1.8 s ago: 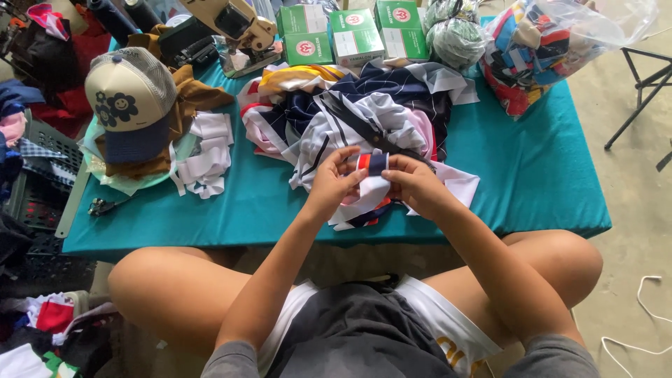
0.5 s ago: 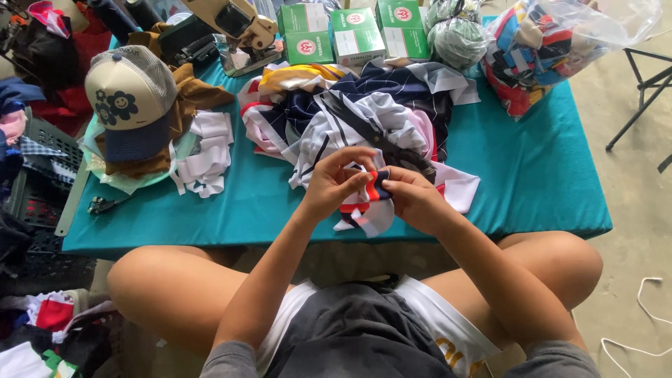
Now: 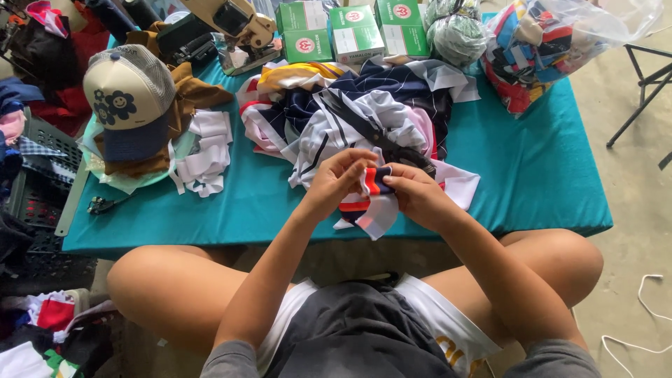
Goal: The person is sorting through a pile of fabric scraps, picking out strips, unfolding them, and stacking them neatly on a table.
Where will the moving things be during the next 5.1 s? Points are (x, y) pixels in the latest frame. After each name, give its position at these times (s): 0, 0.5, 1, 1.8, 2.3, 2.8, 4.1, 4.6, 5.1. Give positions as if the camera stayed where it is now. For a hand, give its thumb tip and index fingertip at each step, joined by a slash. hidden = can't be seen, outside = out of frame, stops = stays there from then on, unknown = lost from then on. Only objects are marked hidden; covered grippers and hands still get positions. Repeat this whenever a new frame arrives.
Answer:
small navy, orange and white fabric strip: (376, 184) (376, 185) (376, 182) (376, 176) (375, 170) (376, 169) (377, 175) stops
left hand: (365, 165)/(377, 159) (377, 174)/(375, 180) (374, 166)/(376, 172) (367, 164)/(369, 167) (373, 176)/(372, 170) (371, 180)/(370, 170) (364, 161)/(371, 165) (360, 162)/(369, 172) (374, 173)/(371, 175)

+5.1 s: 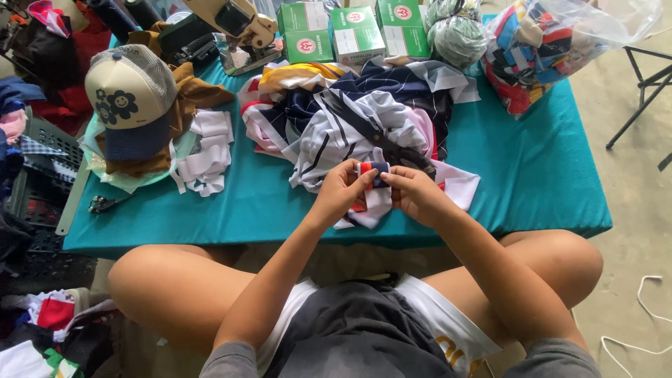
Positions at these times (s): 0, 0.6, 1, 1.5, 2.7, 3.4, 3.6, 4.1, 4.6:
left hand: (375, 172)/(372, 174) (373, 169)/(372, 173) (362, 159)/(361, 164) (363, 160)/(364, 165) (366, 163)/(365, 151) (358, 154)/(364, 151) (364, 162)/(370, 153) (357, 158)/(366, 153) (376, 173)/(374, 175)
right hand: (381, 176)/(376, 176) (373, 185)/(368, 177) (409, 165)/(407, 154) (410, 160)/(403, 124) (375, 178)/(370, 177) (378, 172)/(374, 174) (375, 177)/(366, 177) (377, 180)/(366, 179) (383, 174)/(376, 172)

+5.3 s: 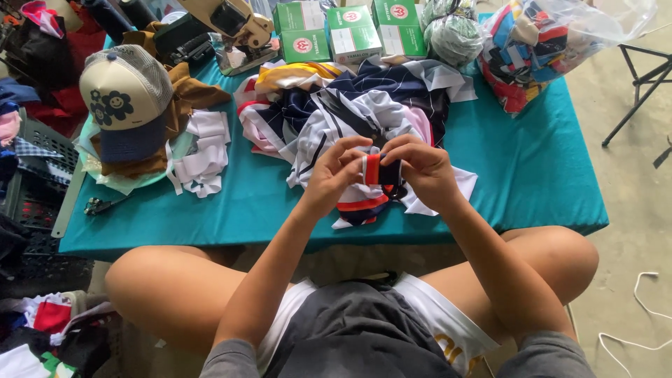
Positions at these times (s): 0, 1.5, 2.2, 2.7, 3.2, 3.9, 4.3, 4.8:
left hand: (362, 163)/(370, 139) (369, 163)/(370, 164) (370, 165)/(368, 166) (372, 167)/(368, 155) (367, 169)/(368, 137) (368, 164)/(365, 145) (356, 159)/(368, 162) (370, 166)/(373, 167)
right hand: (396, 166)/(384, 164) (377, 179)/(372, 171) (372, 181)/(367, 178) (381, 173)/(375, 169) (392, 173)/(382, 160) (381, 167)/(373, 164) (378, 174)/(367, 173) (379, 174)/(372, 173)

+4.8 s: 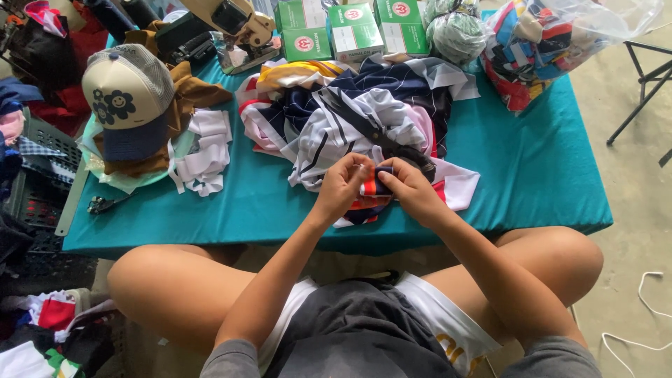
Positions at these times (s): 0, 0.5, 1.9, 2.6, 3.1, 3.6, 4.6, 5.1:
small navy, orange and white fabric strip: (376, 181) (374, 165) (373, 180) (370, 174) (369, 176) (454, 131) (514, 133) (514, 133)
left hand: (371, 165)/(373, 167) (380, 174)/(370, 148) (374, 168)/(365, 181) (361, 156)/(357, 171) (361, 160)/(357, 176) stops
right hand: (380, 174)/(373, 172) (381, 169)/(376, 167) (367, 192)/(363, 193) (368, 183)/(365, 182) (367, 184)/(363, 182) (460, 130)/(459, 128) (556, 142)/(579, 141) (531, 132)/(549, 127)

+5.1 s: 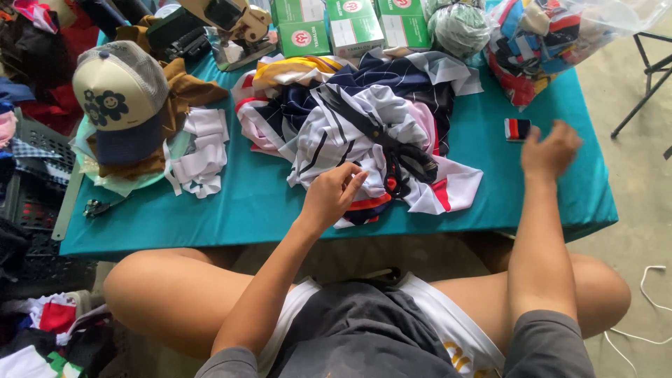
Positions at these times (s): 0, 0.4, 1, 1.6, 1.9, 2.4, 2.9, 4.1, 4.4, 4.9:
large navy and orange striped fabric panel: (366, 209) (366, 209) (366, 209) (366, 209) (366, 209) (366, 209) (343, 187) (364, 214) (386, 206) (394, 179)
black scissors: (380, 134) (380, 134) (380, 134) (380, 134) (380, 134) (379, 133) (386, 117) (409, 126) stops
left hand: (366, 176)/(361, 180) (367, 177)/(362, 181) (364, 173)/(358, 178) (363, 174)/(357, 179) (360, 182)/(355, 175) (353, 190)/(356, 179) (318, 148)/(331, 151) (384, 220)/(362, 211) (393, 226)/(377, 199) (360, 209)/(348, 208)
right hand: (535, 127)/(554, 122) (514, 120)/(510, 112) (526, 121)/(520, 119) (515, 129)/(517, 117) (450, 135)/(451, 125) (407, 165)/(407, 132) (430, 131)/(434, 105) (382, 202)/(382, 197) (394, 195)/(399, 188) (464, 146)/(444, 135)

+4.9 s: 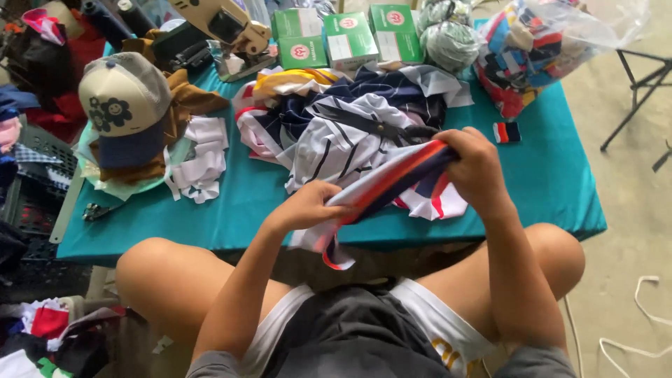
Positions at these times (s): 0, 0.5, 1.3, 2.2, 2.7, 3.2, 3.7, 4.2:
large navy and orange striped fabric panel: (383, 184) (379, 178) (371, 195) (357, 192) (370, 197) (376, 192) (352, 123) (351, 127)
left hand: (352, 214)/(341, 213) (333, 158)/(323, 141) (367, 174)/(367, 186) (352, 168)/(357, 151) (355, 166)/(373, 184) (341, 156)/(353, 150) (340, 100)/(313, 70) (340, 205)/(330, 205)
right hand: (452, 155)/(433, 145) (477, 156)/(466, 140) (389, 189)/(396, 187) (392, 162)/(356, 179) (387, 178)/(401, 169) (400, 163)/(390, 145) (372, 92)/(379, 64) (379, 203)/(388, 194)

